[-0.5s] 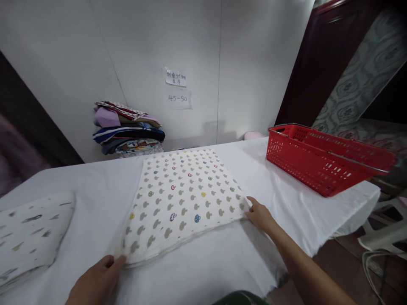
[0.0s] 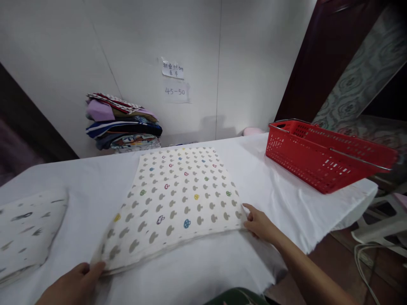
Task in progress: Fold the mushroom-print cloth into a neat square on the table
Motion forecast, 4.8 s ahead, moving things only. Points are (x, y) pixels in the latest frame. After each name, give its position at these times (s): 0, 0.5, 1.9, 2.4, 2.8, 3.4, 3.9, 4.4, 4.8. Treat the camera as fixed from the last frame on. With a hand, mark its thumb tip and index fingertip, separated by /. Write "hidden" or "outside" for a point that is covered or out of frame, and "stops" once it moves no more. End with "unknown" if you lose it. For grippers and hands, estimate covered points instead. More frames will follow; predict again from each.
white mushroom-print cloth: (179, 191) (181, 185) (181, 184) (180, 182) (182, 187) (182, 187) (182, 187) (182, 193) (181, 194)
right hand: (247, 225)/(242, 205) (238, 188)/(235, 189) (227, 174)/(228, 174) (227, 168)/(226, 168) (220, 173)/(220, 168) (216, 190)/(215, 181) (213, 199)/(210, 190) (174, 253)/(164, 245) (127, 272)/(127, 269)

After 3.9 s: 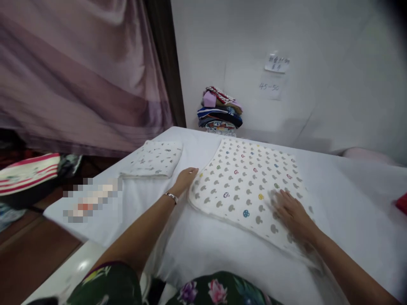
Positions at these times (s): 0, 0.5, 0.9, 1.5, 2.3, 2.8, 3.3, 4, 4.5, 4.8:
left hand: (198, 170)/(198, 173) (195, 190)/(189, 197) (190, 193)/(189, 201) (189, 204)/(189, 209) (189, 207)/(189, 210) (189, 204)/(189, 209) (192, 206)/(190, 209) (194, 203)/(191, 202) (192, 201)/(191, 202) (193, 199)/(191, 203)
right hand: (277, 206)/(275, 195) (232, 224)/(225, 212) (201, 210)/(200, 209) (196, 207)/(196, 209) (197, 206)/(198, 209) (197, 206)/(198, 209) (198, 203)/(198, 207) (199, 201)/(198, 203) (197, 205)/(197, 206) (197, 206)/(197, 207)

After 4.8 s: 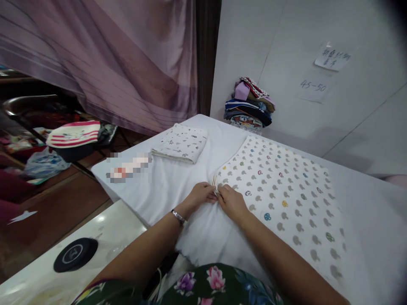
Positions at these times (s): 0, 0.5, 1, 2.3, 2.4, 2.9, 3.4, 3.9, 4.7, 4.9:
white mushroom-print cloth: (280, 184) (280, 184) (281, 184) (279, 178) (277, 177) (276, 178) (272, 177) (275, 179) (278, 183) (278, 183)
left hand: (217, 187)/(214, 190) (217, 187)/(215, 190) (213, 190)/(212, 190) (213, 179)/(209, 184) (214, 180)/(209, 183) (215, 176)/(210, 173) (206, 171)/(203, 166) (304, 292)/(315, 275) (317, 277)/(319, 274) (325, 283)/(331, 282)
right hand: (219, 195)/(218, 196) (219, 191)/(219, 196) (219, 192)/(219, 194) (304, 258)/(292, 246) (335, 275)/(322, 265) (335, 273)/(335, 254) (318, 280)/(315, 252) (320, 273)/(324, 253) (329, 284)/(329, 264) (332, 290)/(335, 267)

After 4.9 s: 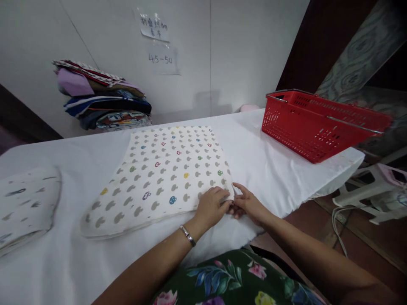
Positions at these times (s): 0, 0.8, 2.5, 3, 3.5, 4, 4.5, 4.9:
white mushroom-print cloth: (170, 166) (168, 166) (169, 177) (184, 179) (145, 124) (156, 103) (173, 152) (176, 162)
left hand: (229, 201)/(231, 197) (229, 208)/(231, 206) unknown
right hand: (232, 202)/(232, 184) (232, 200)/(233, 185) (218, 138)/(218, 139) (271, 129)/(266, 128) (220, 58)/(222, 54) (241, 86)/(244, 83) (244, 163)/(243, 162) (251, 176)/(250, 176)

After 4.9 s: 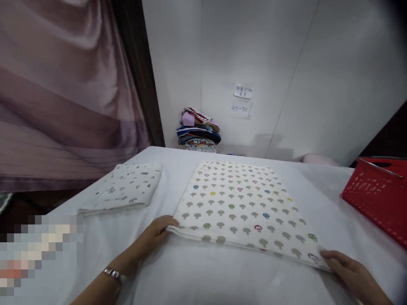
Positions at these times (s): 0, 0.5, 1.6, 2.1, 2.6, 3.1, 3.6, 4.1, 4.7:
white mushroom-print cloth: (238, 195) (234, 195) (232, 190) stops
left hand: (173, 228)/(177, 230) (176, 205)/(183, 201) (198, 162)/(195, 161) (208, 164)/(203, 160) (210, 167)/(206, 163) (209, 199)/(209, 188) (202, 207)/(204, 198) (236, 246)/(239, 241) (239, 241)/(239, 242)

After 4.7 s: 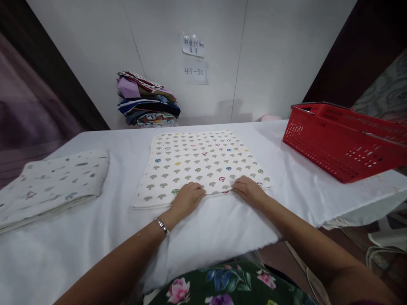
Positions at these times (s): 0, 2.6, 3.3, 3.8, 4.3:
white mushroom-print cloth: (197, 158) (209, 161) (205, 162) stops
left hand: (205, 194)/(206, 196) (140, 208)/(145, 205) (134, 209)/(132, 213) (127, 210)/(126, 210) (127, 209)/(128, 204)

